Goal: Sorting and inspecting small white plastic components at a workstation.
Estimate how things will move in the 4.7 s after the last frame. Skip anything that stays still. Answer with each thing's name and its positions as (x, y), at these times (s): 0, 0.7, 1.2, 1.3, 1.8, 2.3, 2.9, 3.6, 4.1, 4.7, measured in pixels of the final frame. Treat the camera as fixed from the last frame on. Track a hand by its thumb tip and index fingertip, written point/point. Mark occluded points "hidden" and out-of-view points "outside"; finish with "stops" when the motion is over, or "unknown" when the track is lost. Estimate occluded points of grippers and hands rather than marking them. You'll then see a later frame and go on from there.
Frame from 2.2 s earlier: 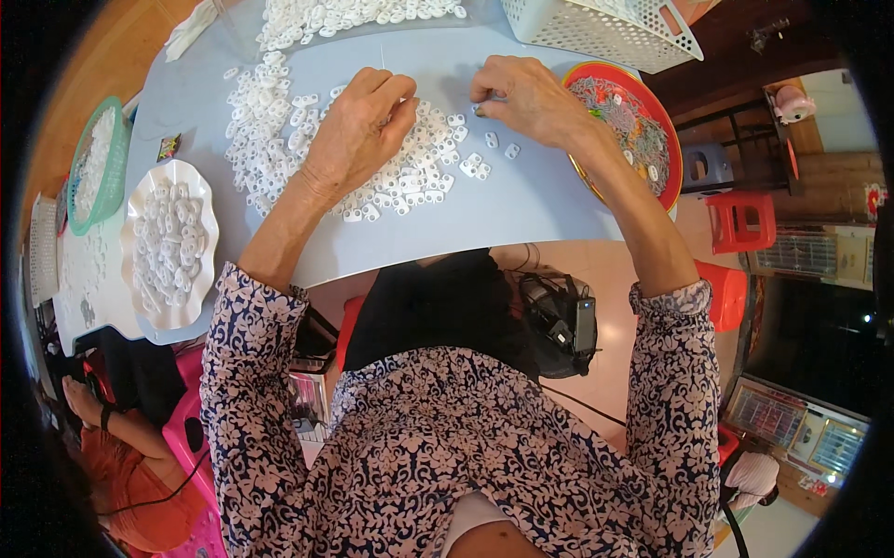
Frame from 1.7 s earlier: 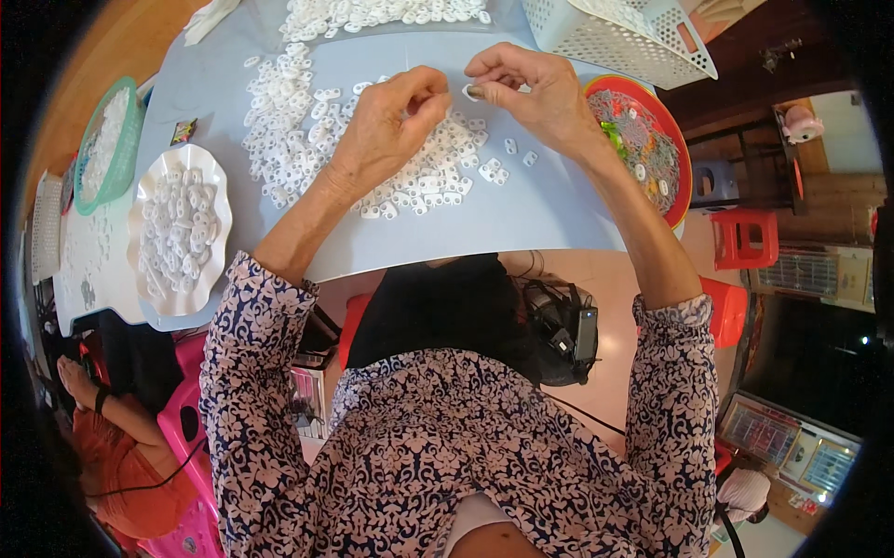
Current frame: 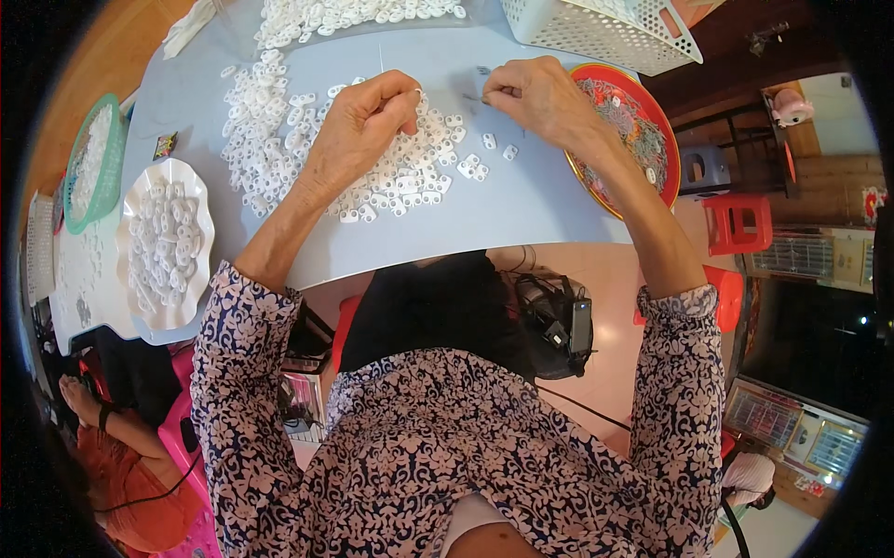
right hand: (497, 96)/(497, 92) (478, 96)/(479, 95) (473, 107)/(469, 101) (473, 111)/(471, 107) (469, 116)/(467, 108) (464, 126)/(459, 111) (467, 111)/(466, 108) (470, 109)/(470, 105) (447, 98)/(443, 91) (438, 83)/(431, 61)

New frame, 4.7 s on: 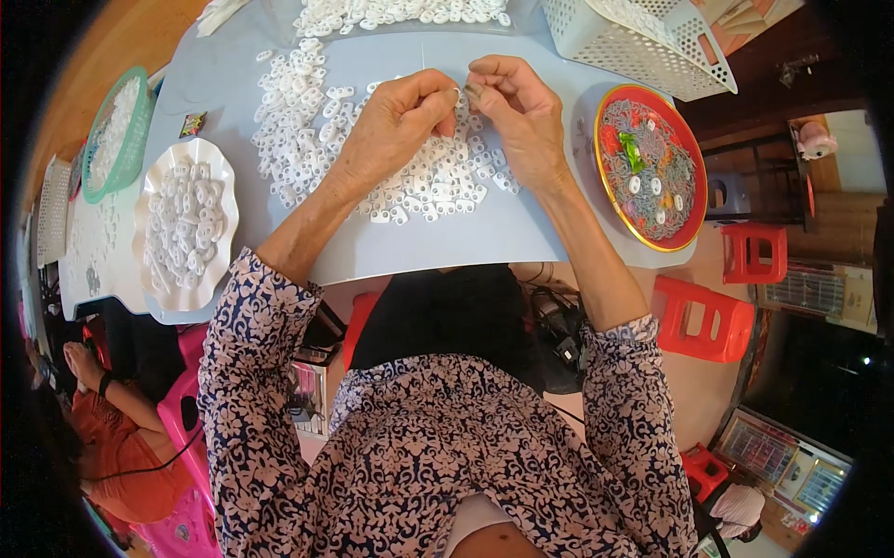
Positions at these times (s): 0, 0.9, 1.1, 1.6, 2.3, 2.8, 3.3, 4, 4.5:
small white plastic base piece: (460, 93) (458, 90) (460, 92) (457, 90) (460, 101) (463, 96) (462, 92) (505, 84) (503, 81)
left hand: (453, 96)/(457, 111) (451, 93)/(458, 103) (448, 93)/(456, 105) (447, 94)/(454, 100) (453, 104)/(457, 114) (459, 102)/(461, 116) (453, 93)/(458, 111) (474, 121)/(477, 113) (440, 85)/(445, 80)
right hand: (478, 91)/(472, 68) (474, 89)/(470, 70) (474, 89)/(464, 87) (472, 87)/(464, 88) (475, 89)/(469, 100) (475, 88)/(472, 100) (477, 83)/(467, 94) (508, 86)/(501, 79) (509, 83)/(503, 75)

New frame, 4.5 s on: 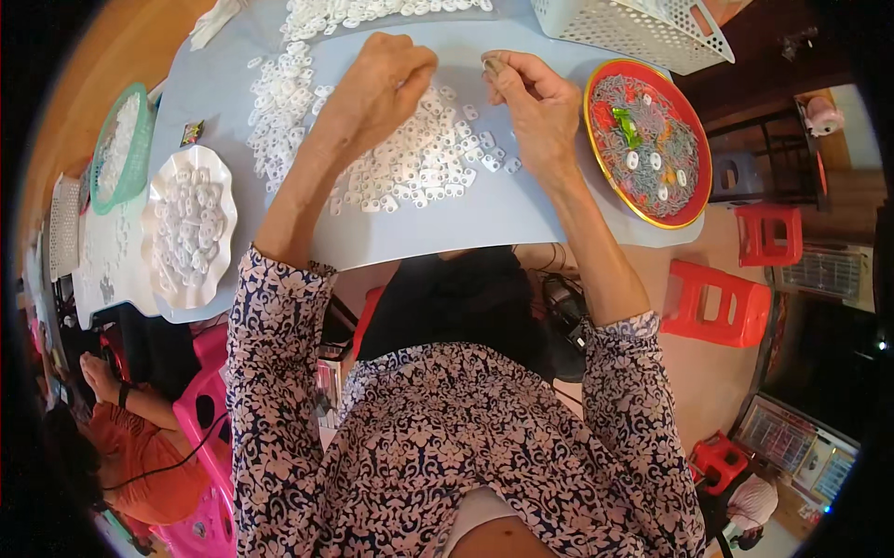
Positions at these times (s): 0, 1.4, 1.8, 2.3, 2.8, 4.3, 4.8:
small white plastic base piece: (487, 66) (478, 72) (469, 74) (457, 89) (475, 76) hidden hidden
small white plastic cover piece: hidden (439, 81) (440, 61) (454, 76) (434, 78) hidden hidden
left hand: (426, 75)/(430, 70) (428, 89)/(429, 79) (433, 62)/(444, 68) (442, 78)/(453, 87) (425, 82)/(430, 82) (420, 56)/(430, 69) (415, 60)/(426, 71)
right hand: (493, 67)/(487, 60) (483, 73)/(477, 71) (476, 85)/(470, 77) (462, 94)/(465, 68) (479, 81)/(478, 61) (498, 74)/(486, 71) (494, 164)/(490, 148)

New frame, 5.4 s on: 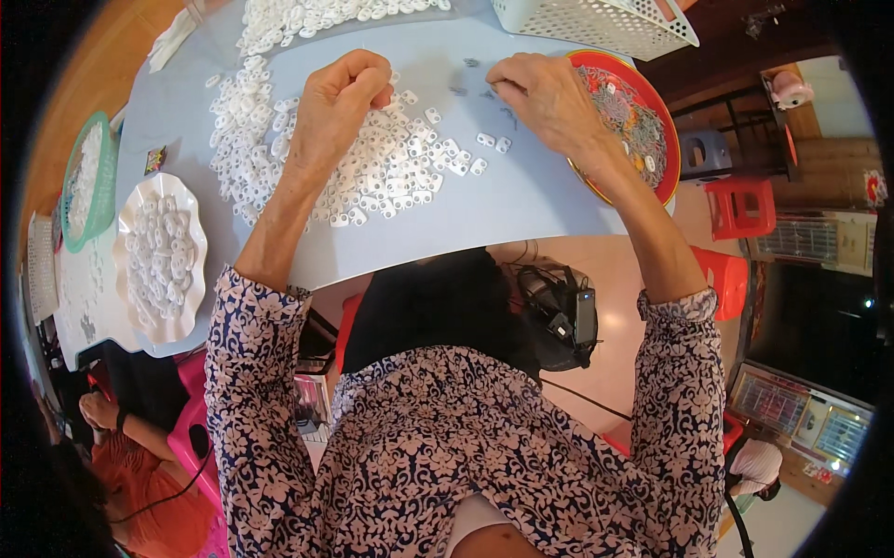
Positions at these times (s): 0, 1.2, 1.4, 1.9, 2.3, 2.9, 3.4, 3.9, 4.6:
small white plastic base piece: hidden (426, 97) (427, 97) (428, 95) (434, 94) (439, 98) (437, 93) (430, 89) (444, 78)
left hand: (382, 70)/(392, 80) (416, 93)/(421, 109) (416, 96)/(419, 110) (421, 93)/(428, 106) (422, 92)/(428, 106) (428, 98)/(430, 111) (427, 102)/(431, 105) (420, 95)/(427, 101) (384, 77)/(386, 73)
right hand: (502, 83)/(500, 83) (448, 92)/(437, 79) (448, 89)/(440, 71) (440, 88)/(433, 67) (444, 86)/(438, 85) (447, 91)/(441, 85) (447, 88)/(450, 96) (445, 81)/(443, 90) (450, 82)/(447, 77)

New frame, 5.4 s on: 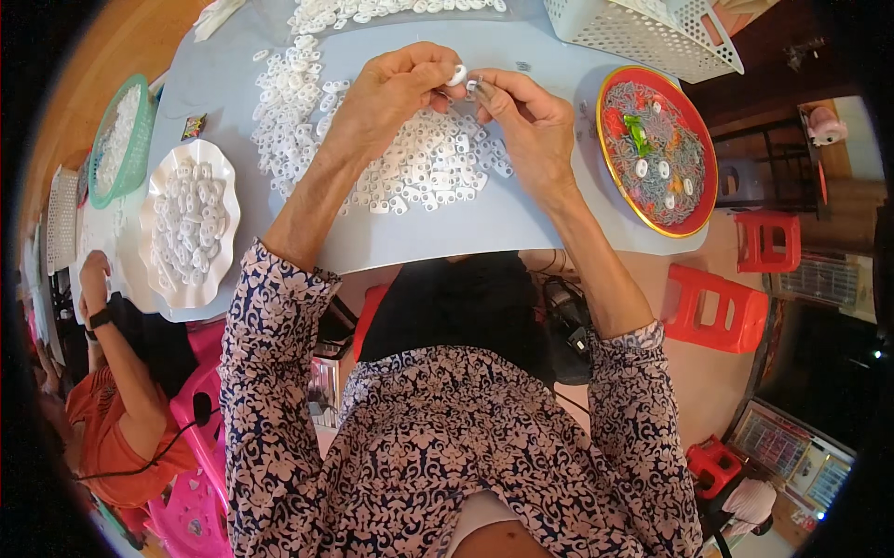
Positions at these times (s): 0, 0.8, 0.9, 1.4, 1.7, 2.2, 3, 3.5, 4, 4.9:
small white plastic base piece: (472, 86) (489, 79) (488, 80) (473, 94) (470, 95) (470, 97) (476, 96) (476, 101) (474, 96) hidden
small white plastic cover piece: (457, 74) (471, 78) (470, 79) (463, 67) (465, 72) (468, 77) (475, 84) (476, 97) (474, 92) hidden
left hand: (445, 64)/(462, 71) (466, 78)/(468, 67) (458, 72)/(461, 76) (448, 63)/(459, 84) (450, 68)/(459, 91) (455, 73)/(460, 95) (465, 76)/(461, 102) (470, 85)/(452, 111) (468, 79)/(462, 111) (437, 56)/(440, 83)
right hand: (484, 92)/(473, 79) (503, 79)/(489, 73) (501, 82)/(489, 74) (488, 94)/(482, 84) (477, 99)/(478, 83) (477, 101)/(481, 76) (470, 107)/(475, 73) (463, 111)/(476, 94) (482, 98)/(479, 93) (607, 9)/(612, 13)

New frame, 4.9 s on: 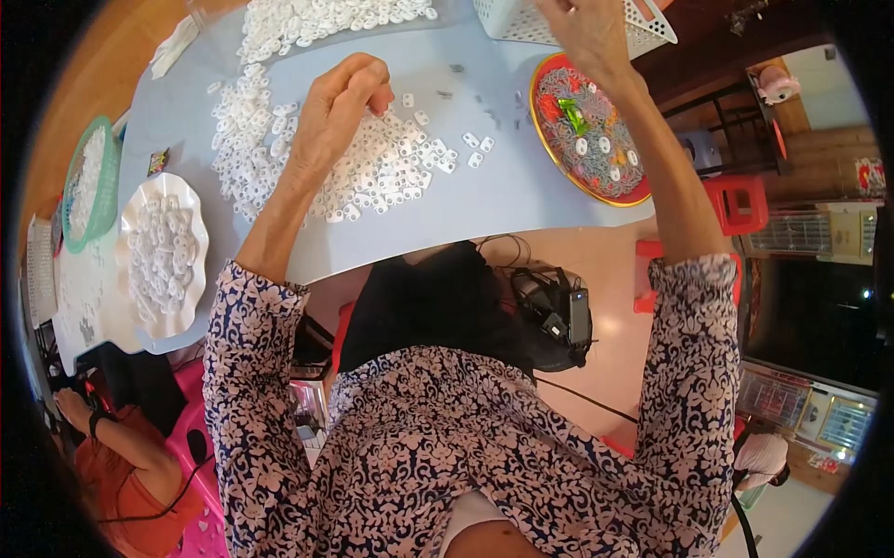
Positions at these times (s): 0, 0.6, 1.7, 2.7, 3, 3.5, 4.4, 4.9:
left hand: (378, 67)/(383, 93) (392, 74)/(398, 92) (408, 84)/(403, 104) (402, 84)/(401, 101) (402, 81)/(400, 98) (391, 71)/(393, 85) (385, 69)/(387, 86) (417, 91)/(411, 91)
right hand: (537, 2)/(542, 5) (499, 85)/(505, 78) (516, 94)/(515, 85) (517, 78)/(520, 77) (520, 82)/(523, 80) (443, 91)/(435, 88) (440, 91)/(439, 87) (438, 64)/(435, 53)

